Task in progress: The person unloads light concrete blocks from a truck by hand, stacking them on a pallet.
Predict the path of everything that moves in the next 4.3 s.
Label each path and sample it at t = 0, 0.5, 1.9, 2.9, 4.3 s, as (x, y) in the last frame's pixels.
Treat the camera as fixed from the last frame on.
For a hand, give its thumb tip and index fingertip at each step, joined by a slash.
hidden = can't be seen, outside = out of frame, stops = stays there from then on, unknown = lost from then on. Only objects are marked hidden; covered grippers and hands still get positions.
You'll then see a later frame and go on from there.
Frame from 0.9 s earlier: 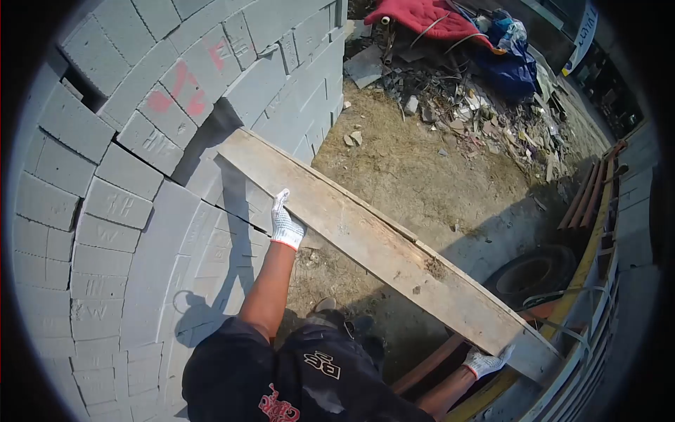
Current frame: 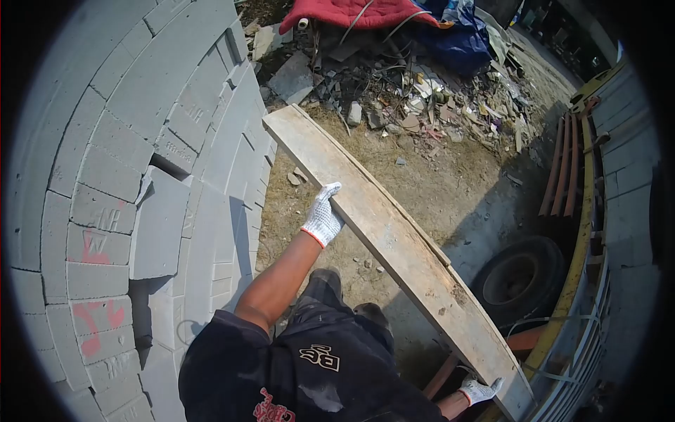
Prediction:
long wooden plank: (392, 246) (388, 161) (358, 88) (342, 78) hidden
left hand: (336, 184)/(342, 180) (347, 118)/(351, 121) (268, 65)/(268, 75) (285, 71)/(281, 80) (389, 87)/(388, 89)
right hand: (505, 379)/(500, 368) (500, 299)/(492, 298) (410, 98)/(407, 103) (417, 81)/(411, 84) (444, 209)/(437, 211)

